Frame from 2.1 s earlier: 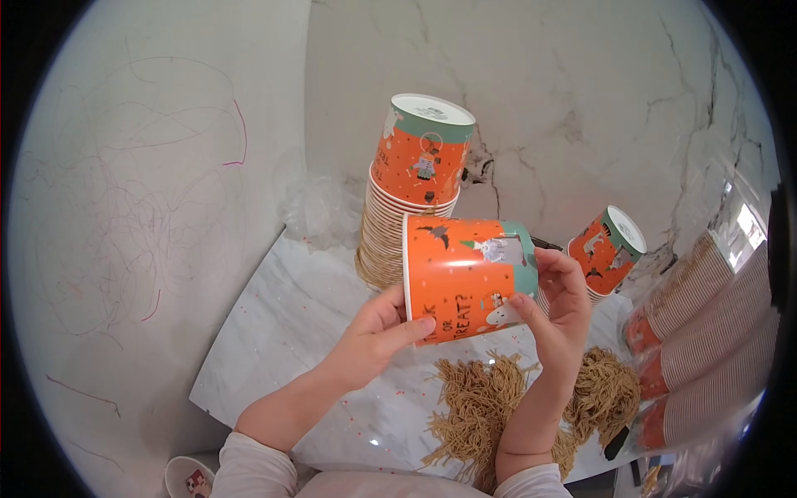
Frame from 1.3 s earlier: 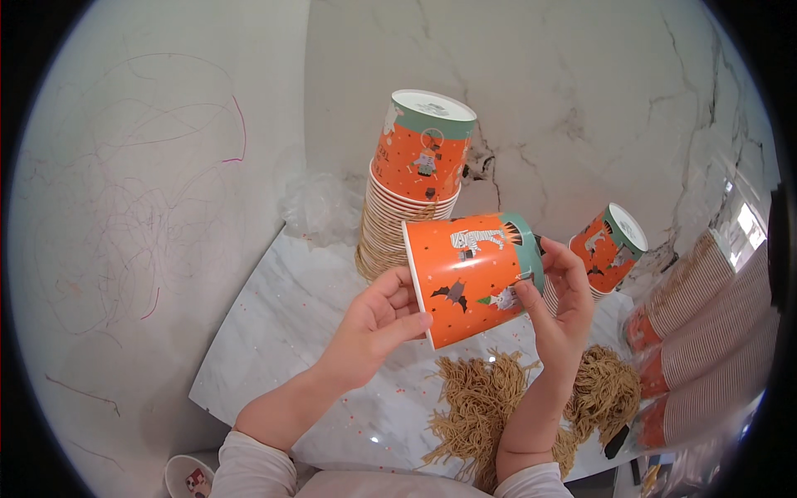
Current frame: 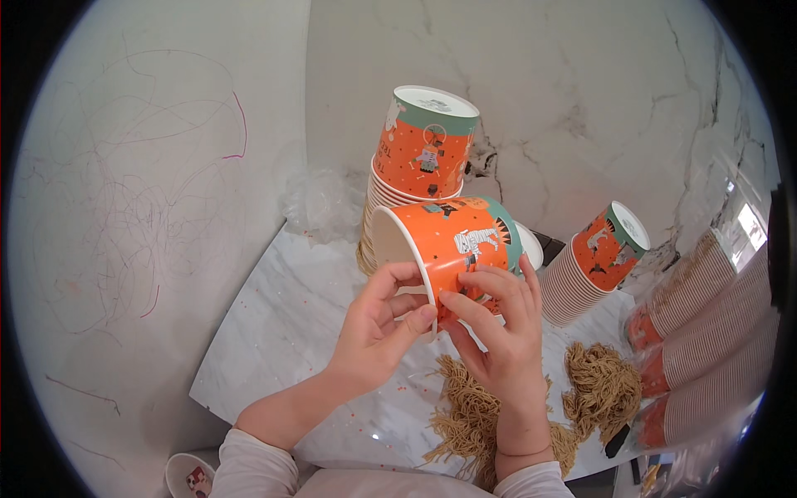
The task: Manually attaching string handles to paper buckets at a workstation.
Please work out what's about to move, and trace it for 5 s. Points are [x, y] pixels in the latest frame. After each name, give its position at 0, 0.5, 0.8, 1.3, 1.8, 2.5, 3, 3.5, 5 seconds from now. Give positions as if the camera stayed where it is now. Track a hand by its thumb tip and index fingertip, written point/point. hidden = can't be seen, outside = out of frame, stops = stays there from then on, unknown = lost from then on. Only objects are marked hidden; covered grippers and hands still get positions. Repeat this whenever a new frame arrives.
orange Halloween paper bucket: [448, 256] [450, 256] [448, 254] [437, 268] [384, 298] stops
piece of tan twine: hidden hidden hidden hidden hidden hidden [445, 346] [464, 358] [461, 266]
left hand: [430, 309]/[426, 273] [431, 307]/[428, 270] [431, 307]/[428, 271] [396, 289]/[401, 258] [382, 305]/[386, 289] [414, 346]/[419, 338] [427, 351]/[423, 329] [456, 365]/[452, 350] [357, 244]/[365, 237]
right hand: [454, 322]/[448, 298] [454, 322]/[450, 296] [450, 319]/[458, 302] [496, 295]/[504, 280] [512, 298]/[517, 289] [460, 368]/[462, 353] [457, 350]/[459, 343] [470, 356]/[470, 349] [562, 289]/[556, 293]

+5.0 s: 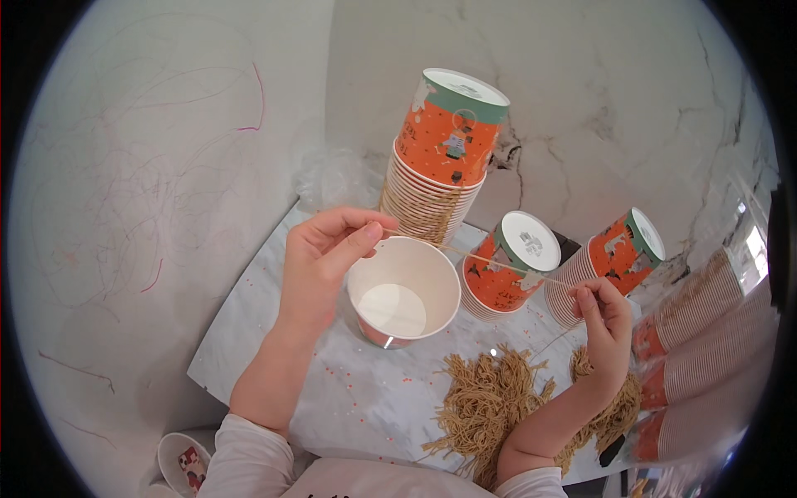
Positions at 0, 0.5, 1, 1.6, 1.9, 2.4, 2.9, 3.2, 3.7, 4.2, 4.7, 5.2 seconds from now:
orange Halloween paper bucket: [401, 291] [401, 291] [401, 291] [401, 291] [401, 291] [400, 289] [437, 288] [451, 289] [451, 291] [449, 292] [440, 313] [429, 318]
piece of tan twine: [483, 259] [423, 313] [462, 311] [463, 313] [467, 322] [496, 302] [491, 302] [476, 297] [469, 298] [465, 301] [471, 297] [459, 302]
left hand: [377, 227]/[385, 220] [423, 280]/[428, 276] [446, 311]/[448, 301] [452, 309]/[447, 307] [450, 309]/[444, 312] [425, 351]/[432, 322] [436, 311]/[440, 288] [450, 318]/[459, 283] [453, 324]/[461, 288] [455, 325]/[463, 285] [456, 315]/[468, 288] [444, 303]/[451, 301]
right hand: [580, 291]/[573, 295] [490, 351]/[504, 304] [449, 325]/[466, 303] [465, 317]/[470, 312] [460, 325]/[466, 312] [497, 305]/[505, 297] [494, 304]/[499, 295] [480, 304]/[488, 293] [475, 312]/[482, 298] [471, 316]/[479, 301] [478, 308]/[483, 294] [471, 312]/[473, 299]

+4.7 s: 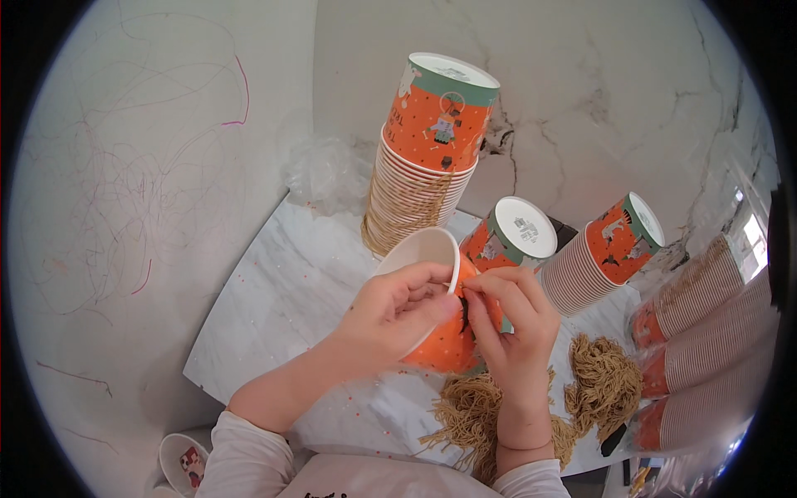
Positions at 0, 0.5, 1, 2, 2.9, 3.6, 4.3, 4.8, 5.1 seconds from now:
orange Halloween paper bucket: [432, 304] [422, 309] [422, 315] [441, 400] [421, 379] stops
piece of tan twine: [463, 286] [451, 292] [453, 292] [445, 335] [398, 300] [415, 306] [410, 302] [423, 310] [421, 308]
left hand: [448, 306]/[460, 277] [436, 294]/[444, 291] [433, 290]/[428, 282] [439, 331]/[436, 319] [389, 298]/[389, 276] [378, 305]/[380, 291] [407, 308]/[400, 297] [417, 307]/[416, 303] [421, 295]/[421, 298]
right hand: [470, 298]/[476, 283] [463, 302]/[466, 288] [465, 299]/[464, 290] [454, 344]/[452, 335] [416, 315]/[412, 312] [424, 294]/[424, 292] [422, 306]/[418, 297] [432, 302]/[430, 290] [429, 306]/[431, 293]

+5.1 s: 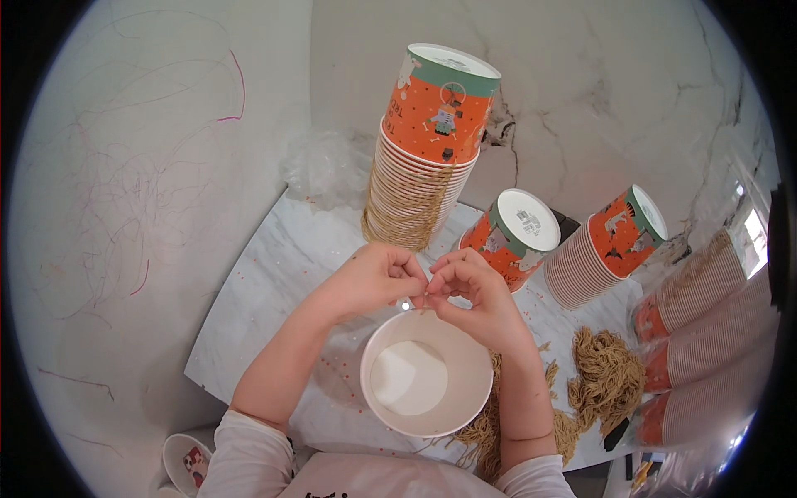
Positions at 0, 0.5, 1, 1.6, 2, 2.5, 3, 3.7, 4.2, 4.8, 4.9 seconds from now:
orange Halloween paper bucket: [427, 372] [426, 369] [426, 368] [430, 356] [433, 349] [429, 344] [421, 336] stops
piece of tan twine: [423, 303] [417, 293] [421, 294] [434, 283] [448, 271] [451, 272] [443, 264] [429, 263] [441, 258] [432, 261] [429, 264]
left hand: [423, 290]/[424, 292] [417, 282]/[417, 284] [414, 285]/[413, 282] [429, 277]/[428, 270] [443, 266]/[441, 260] [448, 271]/[443, 265] [438, 262]/[432, 260] [424, 267]/[424, 260] [433, 269]/[430, 255] [426, 255]/[426, 250] [424, 254]/[424, 249]
right hand: [432, 300]/[433, 287] [421, 308]/[426, 294] [430, 293]/[429, 285] [448, 277]/[448, 273] [460, 268]/[456, 264] [457, 270]/[461, 264] [444, 273]/[443, 264] [454, 262]/[445, 261] [448, 263]/[444, 260] [431, 270]/[442, 258] [433, 272]/[442, 261]

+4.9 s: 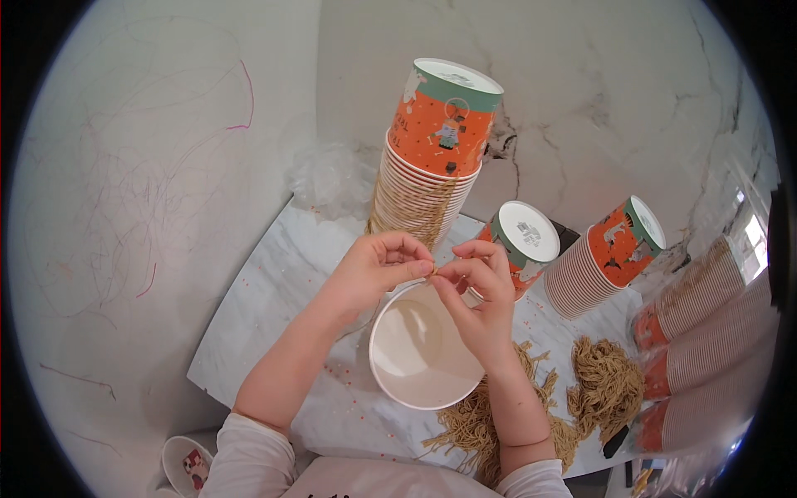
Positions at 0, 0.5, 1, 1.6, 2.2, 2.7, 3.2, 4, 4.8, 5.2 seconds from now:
orange Halloween paper bucket: [427, 344] [428, 344] [432, 372] [433, 380] [433, 380] [433, 380] [433, 380] [429, 373] [426, 383] [426, 383]
piece of tan twine: [432, 274] [431, 277] [434, 302] [441, 309] [442, 308] [440, 303] stops
left hand: [428, 264]/[427, 260] [427, 265]/[426, 264] [428, 288]/[428, 284] [431, 303]/[434, 297] [438, 299]/[441, 291] [426, 293]/[431, 281] [426, 304]/[423, 299] [429, 288]/[423, 291] [433, 283]/[429, 291] [432, 275]/[423, 284]
right hand: [435, 282]/[444, 271] [442, 293]/[448, 286] [448, 311]/[451, 304] [453, 312]/[453, 307] [449, 325]/[458, 319] [448, 304]/[453, 303] [452, 305]/[456, 302] [446, 307]/[448, 307] [436, 292]/[438, 288] [436, 293]/[438, 290]

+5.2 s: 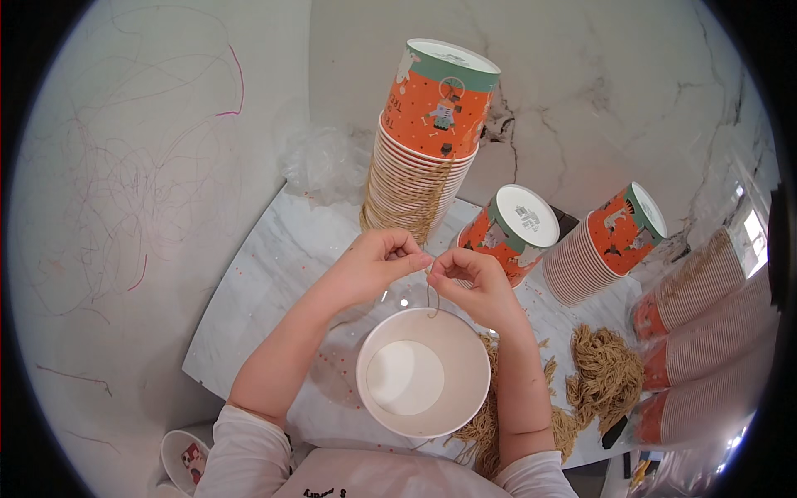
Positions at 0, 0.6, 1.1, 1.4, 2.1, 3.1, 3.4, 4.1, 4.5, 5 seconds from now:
piece of tan twine: [431, 286] [419, 264] [404, 268] [400, 274] [394, 271] [414, 254] [404, 262] [417, 293] [428, 286] [432, 286]
left hand: [428, 260]/[419, 269] [401, 234]/[393, 238] [380, 233]/[367, 236] [387, 239]/[374, 240] [374, 241]/[362, 243] [375, 248]/[361, 253] [335, 241]/[320, 247] [435, 272]/[422, 280] [442, 278]/[433, 283] [431, 272]/[428, 278]
right hand: [432, 278]/[434, 275] [433, 292]/[431, 292] [427, 298]/[422, 304] [415, 303]/[409, 310] [417, 301]/[417, 309] [448, 264]/[450, 263] [463, 274]/[466, 270] [442, 281]/[425, 257] [432, 299]/[435, 259] [478, 269]/[481, 264]

